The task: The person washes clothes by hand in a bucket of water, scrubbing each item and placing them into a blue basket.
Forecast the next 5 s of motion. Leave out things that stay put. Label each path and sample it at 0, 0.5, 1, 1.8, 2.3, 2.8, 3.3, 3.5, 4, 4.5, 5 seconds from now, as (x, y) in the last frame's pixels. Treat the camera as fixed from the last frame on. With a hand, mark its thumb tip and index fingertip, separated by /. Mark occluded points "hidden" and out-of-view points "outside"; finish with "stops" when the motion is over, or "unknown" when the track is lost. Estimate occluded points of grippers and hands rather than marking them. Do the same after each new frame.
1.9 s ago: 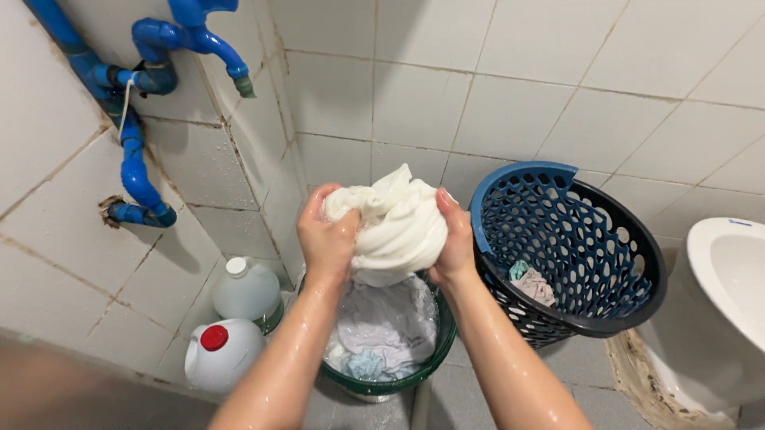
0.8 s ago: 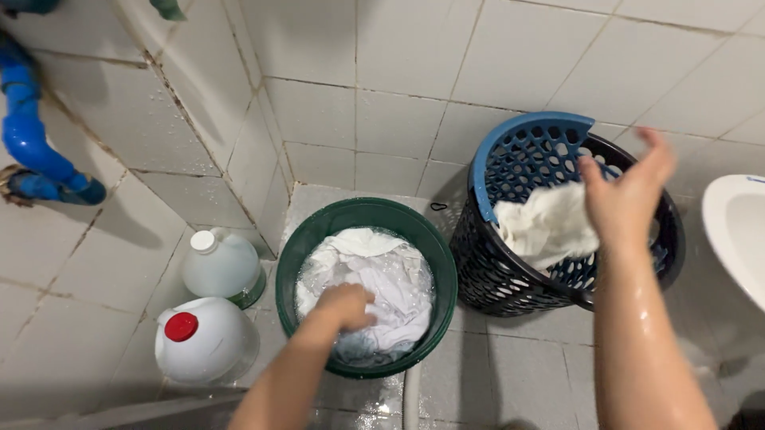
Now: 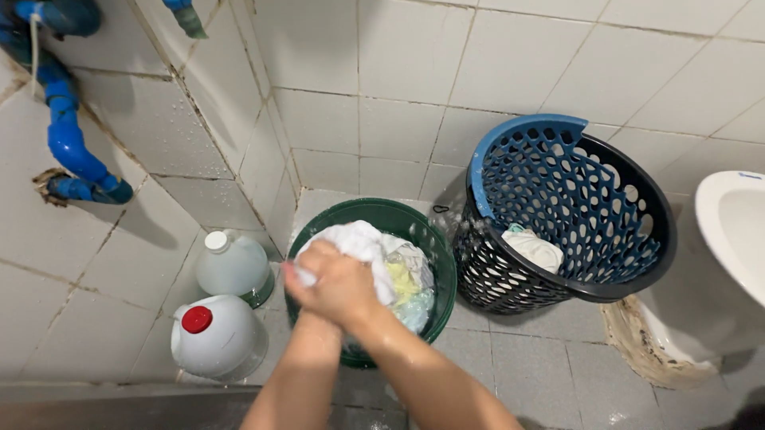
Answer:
pale lavender garment: (353, 253) (359, 283) (364, 289) (371, 237) (341, 257) (393, 235) (586, 226) (531, 240) stops
small light blue garment: (365, 340) (365, 340) (365, 340) (365, 340) (365, 340) (365, 340) (405, 331) (389, 327) (383, 309) (339, 306) (362, 253)
left hand: (328, 239)/(351, 231) (335, 267)/(328, 229) (349, 281)/(344, 278) (369, 258)/(341, 226) (319, 227)/(343, 222) (371, 215)/(379, 205) (393, 335)/(398, 321) (390, 316)/(397, 316) (353, 274)/(347, 268) (348, 276)/(357, 269) (304, 249)/(296, 234)
right hand: (286, 270)/(303, 272) (407, 291)/(398, 267) (378, 287)/(384, 284) (430, 225)/(395, 227) (342, 246)/(360, 244) (395, 200)/(393, 197) (506, 204)/(522, 182) (420, 284)/(411, 274) (387, 277)/(383, 279) (344, 283)/(340, 272) (412, 220)/(413, 230)

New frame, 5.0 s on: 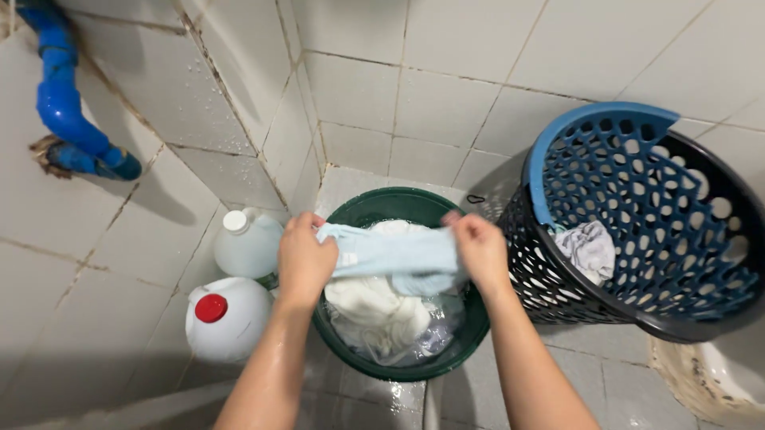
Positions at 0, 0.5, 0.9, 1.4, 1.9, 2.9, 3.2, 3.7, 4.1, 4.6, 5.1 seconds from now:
small light blue garment: (392, 254) (386, 282) (377, 258) (406, 255) (449, 207) (589, 256) stops
mint green garment: hidden hidden hidden hidden hidden (422, 239) (354, 278) (399, 252) (417, 253) (395, 272) (391, 262)
left hand: (327, 245)/(320, 227) (373, 288)/(372, 267) (361, 246)/(373, 243) (404, 222)/(413, 235) (363, 225)/(367, 215) (402, 208)/(406, 196) (361, 246)/(378, 234) (345, 241)/(348, 242) (335, 239)/(345, 238) (373, 278)/(366, 262) (369, 241)/(372, 246)
right hand: (451, 221)/(451, 232) (395, 293)/(409, 269) (407, 263)/(402, 246) (425, 230)/(422, 231) (446, 188)/(445, 200) (458, 261)/(434, 244) (347, 272)/(351, 267) (462, 207)/(460, 216) (481, 225)/(468, 220) (409, 257)/(428, 250) (416, 227)/(407, 239)

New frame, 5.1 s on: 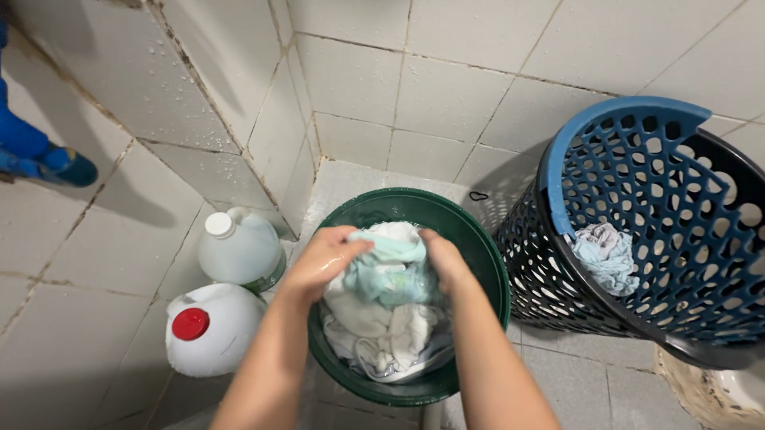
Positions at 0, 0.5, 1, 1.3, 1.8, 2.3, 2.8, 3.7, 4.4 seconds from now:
mint green garment: (392, 269) (381, 270) (378, 260) (391, 277) (397, 280) (406, 287) (412, 304) (402, 308) (397, 269)
left hand: (368, 245)/(372, 249) (377, 251)/(386, 255) (348, 214)/(360, 223) (372, 245)/(360, 246) (379, 237)/(398, 239) (394, 244)/(408, 253) (387, 243)/(405, 265) (393, 267)/(402, 277) (378, 259)/(374, 266)
right hand: (419, 229)/(409, 240) (387, 250)/(394, 244) (419, 230)/(399, 238) (398, 253)/(409, 263) (357, 239)/(357, 238) (398, 227)/(406, 252) (420, 249)/(431, 262) (414, 232)/(420, 244) (409, 259)/(419, 264)

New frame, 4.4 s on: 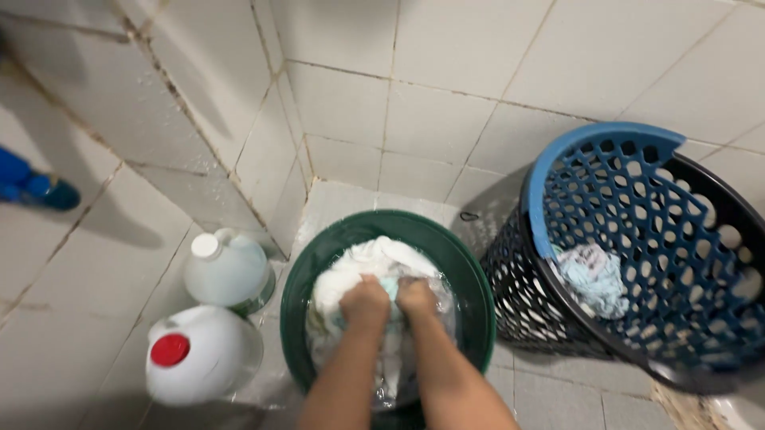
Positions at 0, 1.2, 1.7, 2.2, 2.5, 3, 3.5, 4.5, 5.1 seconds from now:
mint green garment: (390, 290) (388, 320) (402, 315) (381, 299) (378, 293) (372, 278) (358, 406) (680, 331) (680, 331)
grey and white patterned garment: hidden hidden hidden hidden hidden (425, 290) (425, 290) (401, 279) (429, 235)
left hand: (371, 280)/(366, 287) (384, 257)/(391, 264) (385, 257)/(398, 268) (344, 304)/(346, 289) (372, 317)/(361, 296) (352, 278)/(353, 263) (387, 330)/(401, 302) (415, 307)/(422, 291) (432, 171)/(426, 179)
right hand: (403, 279)/(413, 285) (379, 266)/(371, 269) (400, 253)/(405, 253) (403, 289)/(421, 271) (390, 307)/(394, 302) (425, 239)/(413, 243) (359, 260)/(387, 262) (491, 276)/(508, 231) (396, 285)/(403, 267)

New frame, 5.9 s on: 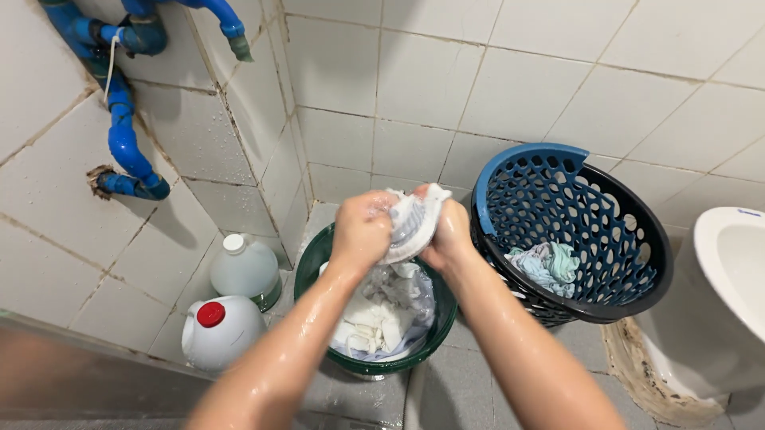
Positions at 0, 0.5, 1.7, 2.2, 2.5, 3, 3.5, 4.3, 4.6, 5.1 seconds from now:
grey and white patterned garment: (410, 225) (537, 200) (544, 262) stops
small white garment: hidden (402, 280) (376, 274) (385, 258) (382, 261) (340, 255) (391, 285) (390, 301) (373, 288) (387, 293)
left hand: (383, 216)/(400, 206) (402, 247)/(399, 230) (355, 252)/(367, 253) (356, 236)/(366, 237) (367, 231)/(387, 221) (314, 209)/(345, 219) (371, 257)/(381, 259) (380, 276)/(391, 280) (348, 263)/(362, 263) (357, 263)/(357, 267)
right hand: (422, 191)/(414, 195) (573, 153)/(563, 154) (385, 258)/(390, 255) (432, 272)/(424, 261) (413, 276)/(418, 258) (405, 291)/(393, 284) (392, 268)/(381, 260) (380, 253)/(388, 264) (388, 251)/(402, 262) (397, 276)/(403, 285)

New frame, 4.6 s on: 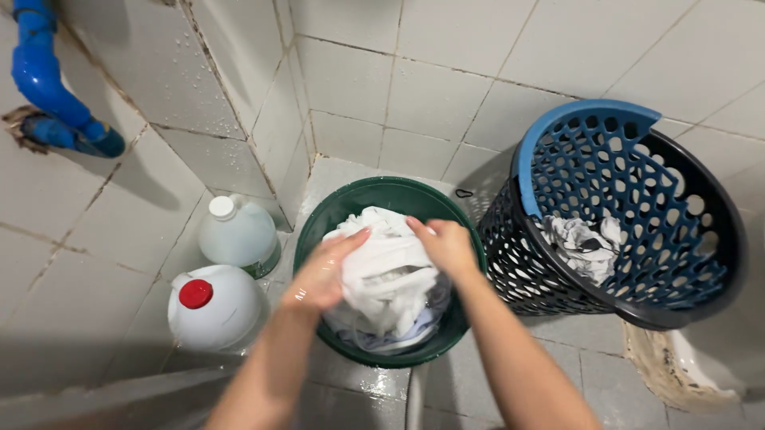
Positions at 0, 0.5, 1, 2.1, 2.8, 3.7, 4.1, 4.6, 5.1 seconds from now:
small white garment: (385, 265) (396, 260) (345, 242) (415, 252) hidden hidden hidden hidden hidden
cream white garment with straps: (385, 308) (385, 308) (385, 308) (385, 308) (395, 284) (400, 279) (451, 237) (441, 225) (378, 241)
left hand: (359, 238)/(375, 238) (365, 229)/(364, 233) (349, 217)/(359, 221) (360, 202)/(386, 220) (398, 263)/(395, 265) (365, 221)/(386, 230) (354, 225)/(344, 221) (340, 222)/(334, 175) (367, 268)/(363, 254)
right hand: (406, 223)/(420, 236) (408, 244)/(414, 252) (329, 240)/(348, 244) (476, 190)/(474, 213) (514, 242)/(502, 215) (424, 228)/(434, 232) (569, 143)/(539, 155) (580, 136)/(551, 154) (384, 283)/(391, 272)

